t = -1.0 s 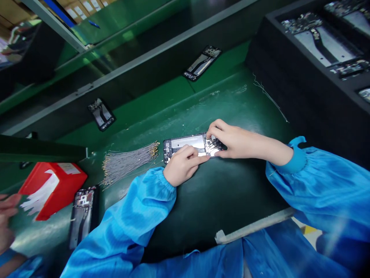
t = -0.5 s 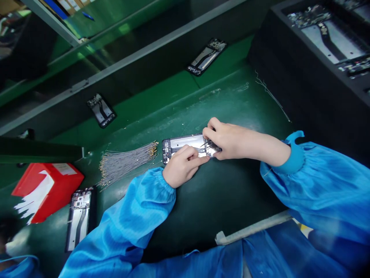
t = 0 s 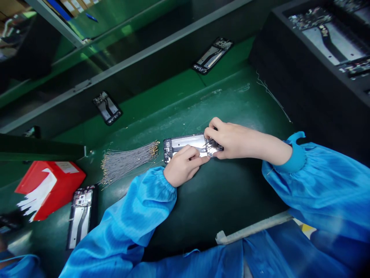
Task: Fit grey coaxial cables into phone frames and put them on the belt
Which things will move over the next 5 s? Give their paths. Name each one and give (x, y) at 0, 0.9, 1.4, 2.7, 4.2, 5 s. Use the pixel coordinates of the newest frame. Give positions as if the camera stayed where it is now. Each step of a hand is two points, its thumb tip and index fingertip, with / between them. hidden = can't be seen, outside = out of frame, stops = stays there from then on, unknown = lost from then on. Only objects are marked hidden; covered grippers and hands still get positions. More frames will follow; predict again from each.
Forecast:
open phone frame: (193, 148) (188, 148) (188, 149) (188, 148) (183, 117) (182, 68)
open phone frame: (108, 107) (108, 107) (108, 107) (108, 107) hidden (209, 143)
black tweezers: (213, 144) (204, 145) (206, 145) (201, 149) (202, 118) (197, 162)
left hand: (201, 161)/(209, 159) (201, 161)/(208, 163) (199, 156)/(201, 158) (199, 155)/(198, 159) unknown
right hand: (216, 152)/(208, 139) (211, 152)/(205, 138) (211, 151)/(206, 142) (210, 151)/(204, 141) (202, 126)/(200, 113) (193, 164)/(197, 158)

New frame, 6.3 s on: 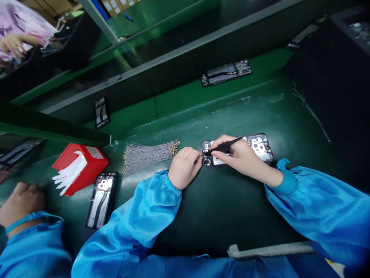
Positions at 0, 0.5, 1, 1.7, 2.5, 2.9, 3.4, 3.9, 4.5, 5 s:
open phone frame: (237, 151) (237, 151) (237, 151) (242, 157) (215, 154) stops
black tweezers: (225, 145) (224, 147) (223, 152) (283, 131) (262, 167) (262, 166) (263, 168) stops
grey coaxial cable: (200, 156) (202, 156) (202, 157) (231, 155) (229, 166) (230, 168) stops
left hand: (200, 157)/(201, 160) (204, 159)/(202, 162) (204, 160)/(203, 161) (201, 165)/(204, 165) (226, 170)/(222, 171) stops
right hand: (214, 152)/(212, 151) (213, 153)/(212, 152) (213, 156)/(210, 155) (263, 135)/(262, 135) (247, 168)/(244, 165) (244, 170)/(246, 168) (243, 171)/(242, 169) stops

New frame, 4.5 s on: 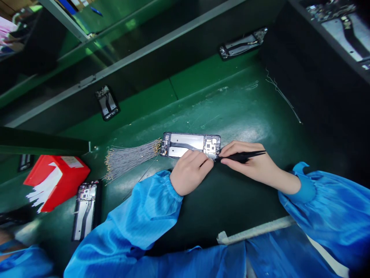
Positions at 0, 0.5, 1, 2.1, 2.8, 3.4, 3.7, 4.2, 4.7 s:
black tweezers: (241, 157) (242, 156) (243, 158) (236, 165) (222, 149) (218, 147) (218, 146) (217, 145) (214, 146)
grey coaxial cable: (214, 160) (214, 159) (214, 160) (213, 160) (212, 156) (211, 158) (209, 157) (203, 156) (204, 156)
left hand: (211, 163)/(209, 164) (211, 163)/(209, 165) (210, 162)/(209, 165) (212, 162)/(208, 164) (213, 156)/(214, 156) (213, 164)/(217, 161) (207, 163)/(212, 160) (202, 160)/(211, 159) (200, 161)/(210, 160)
right hand: (224, 161)/(223, 161) (224, 161)/(223, 160) (225, 161)/(224, 161) (223, 165)/(221, 167) (222, 152)/(209, 141) (220, 153)/(210, 141) stops

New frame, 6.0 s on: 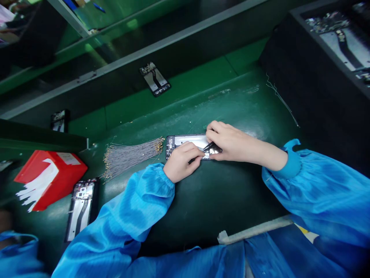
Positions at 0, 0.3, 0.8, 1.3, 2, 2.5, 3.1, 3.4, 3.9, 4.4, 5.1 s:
open phone frame: (195, 148) (194, 147) (195, 148) (201, 148) (205, 146) (214, 42) stops
open phone frame: (155, 79) (155, 79) (155, 79) (155, 79) (165, 69) (185, 118) (211, 142) (214, 144) (211, 141) (208, 140) (208, 140)
black tweezers: (209, 146) (206, 147) (207, 150) (209, 145) (207, 150) (208, 132) (204, 166) (200, 164) (200, 143) stops
grey coaxial cable: hidden hidden hidden hidden hidden hidden hidden (164, 145) (183, 151) stops
left hand: (201, 156)/(206, 158) (201, 154)/(200, 160) (201, 159)/(202, 164) (186, 110)/(187, 108) (178, 85)/(181, 80) (188, 151)/(193, 144) (154, 158)/(158, 156) (167, 154)/(170, 155) (183, 156)/(184, 158) stops
right hand: (212, 153)/(211, 143) (211, 152)/(208, 142) (211, 155)/(208, 144) (206, 150)/(208, 142) (207, 155)/(204, 138) (204, 131)/(203, 121) (193, 168)/(199, 157) (191, 162)/(196, 155) (192, 149)/(189, 148) stops

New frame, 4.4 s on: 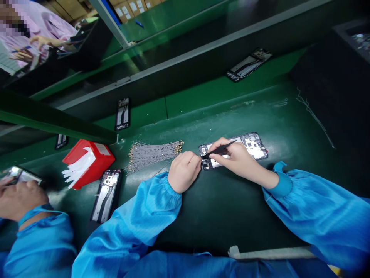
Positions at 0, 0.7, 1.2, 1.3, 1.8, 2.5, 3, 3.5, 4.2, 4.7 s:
open phone frame: (233, 151) (233, 151) (233, 151) (233, 152) (234, 151) (241, 155) (243, 161) (227, 158) (229, 156) (230, 156)
black tweezers: (220, 150) (221, 150) (220, 150) (220, 151) (220, 150) (212, 163) (262, 132) (275, 157) (278, 160) (277, 161)
grey coaxial cable: (201, 158) (202, 159) (202, 159) (202, 159) (202, 160) (200, 163) (227, 161) (234, 163) (237, 166) (238, 167)
left hand: (200, 160)/(199, 163) (202, 162)/(200, 164) (202, 162)/(200, 166) (202, 161)/(199, 165) (203, 163)/(200, 167) (199, 164)/(197, 164) (206, 174)/(205, 174) (228, 176)/(225, 177) (232, 168)/(228, 169) unknown
right hand: (212, 155)/(210, 153) (212, 156)/(211, 155) (212, 156)/(211, 155) (212, 155)/(211, 154) (212, 156)/(211, 155) (210, 163)/(207, 165) (247, 138)/(245, 137) (259, 161)/(256, 158) (257, 164)/(256, 161) (256, 164)/(254, 162)

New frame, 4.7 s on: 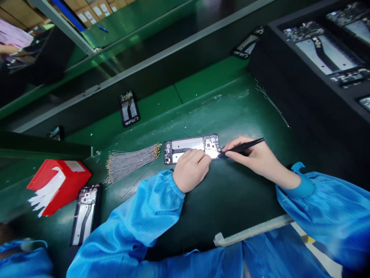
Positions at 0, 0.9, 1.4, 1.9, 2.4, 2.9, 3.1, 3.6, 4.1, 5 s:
black tweezers: (243, 147) (234, 148) (220, 148) (219, 147) (218, 146) (215, 145) (212, 148) (212, 148) (209, 146) (207, 147)
grey coaxial cable: (213, 158) (211, 157) (210, 158) (208, 158) (202, 157) (202, 158) hidden hidden hidden hidden
right hand: (227, 153)/(226, 152) (226, 152)/(217, 153) (219, 153)/(205, 142) (219, 152)/(206, 141) (218, 154)/(204, 139) (216, 153)/(204, 139) (216, 153)/(203, 139) (215, 154)/(203, 138) (210, 154)/(203, 137) (208, 153)/(200, 140)

